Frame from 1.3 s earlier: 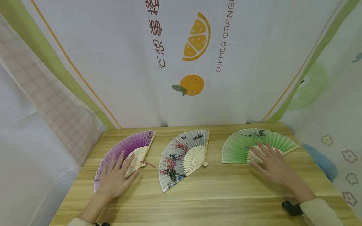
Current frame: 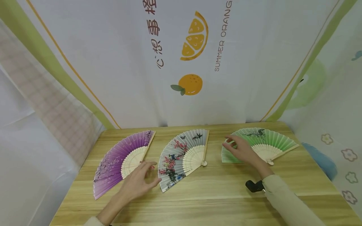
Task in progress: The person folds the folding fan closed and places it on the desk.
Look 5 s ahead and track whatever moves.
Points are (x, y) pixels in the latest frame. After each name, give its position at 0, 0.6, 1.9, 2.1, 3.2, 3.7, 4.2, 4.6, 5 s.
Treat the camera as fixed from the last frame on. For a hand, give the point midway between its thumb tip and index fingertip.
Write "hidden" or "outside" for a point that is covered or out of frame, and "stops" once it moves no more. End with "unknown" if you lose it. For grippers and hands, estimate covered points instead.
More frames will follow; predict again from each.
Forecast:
left hand: (156, 172) (159, 180) (159, 193) (160, 192) (161, 192) (160, 190) stops
right hand: (221, 141) (216, 139) (207, 138) (207, 140) (204, 142) (203, 143) stops

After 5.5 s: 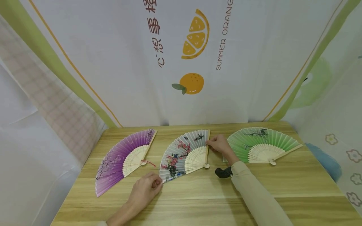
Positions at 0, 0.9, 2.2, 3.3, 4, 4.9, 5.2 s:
white folding fan with pink blossoms and birds: (186, 156) (186, 155) (189, 146) (197, 136) (204, 134) stops
left hand: (158, 186) (159, 182) (156, 169) (158, 147) (164, 137) stops
right hand: (205, 145) (205, 145) (208, 141) (218, 139) (226, 141) (224, 145) (224, 146)

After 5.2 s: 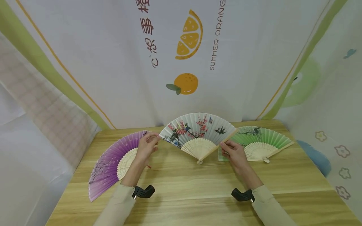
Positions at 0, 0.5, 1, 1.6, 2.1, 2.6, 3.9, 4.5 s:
white folding fan with pink blossoms and birds: (198, 136) (198, 137) (197, 138) (197, 139) (196, 141) (197, 142) (196, 145) (195, 147)
left hand: (157, 136) (158, 135) (160, 134) (163, 133) (165, 132) (170, 130) (179, 127) (182, 127)
right hand: (219, 145) (217, 145) (215, 143) (212, 142) (210, 143) (207, 143) (200, 145) (197, 146)

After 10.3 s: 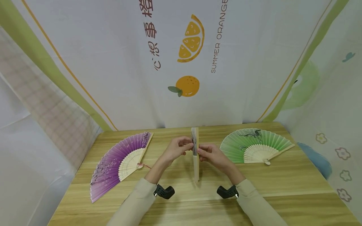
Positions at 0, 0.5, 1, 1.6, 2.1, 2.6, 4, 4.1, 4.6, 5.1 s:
white folding fan with pink blossoms and birds: (196, 153) (193, 157) (194, 162) (194, 164) (192, 167) (191, 168) stops
left hand: (191, 144) (188, 147) (188, 151) (188, 155) (186, 157) (185, 160) (186, 161) (187, 160) (188, 160) (193, 156)
right hand: (193, 151) (193, 150) (193, 155) (193, 157) (190, 160) (190, 161) (194, 161) (195, 161) (203, 161) (219, 158)

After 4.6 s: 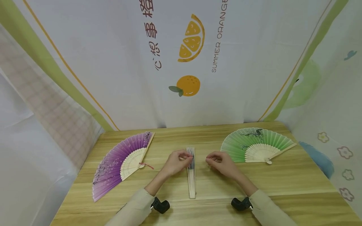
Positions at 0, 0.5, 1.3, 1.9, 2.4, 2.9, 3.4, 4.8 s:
left hand: (189, 159) (194, 156) (216, 157) (218, 160) stops
right hand: (204, 160) (221, 157) (239, 155) (263, 150) (269, 149) (275, 151) (275, 154) (274, 155)

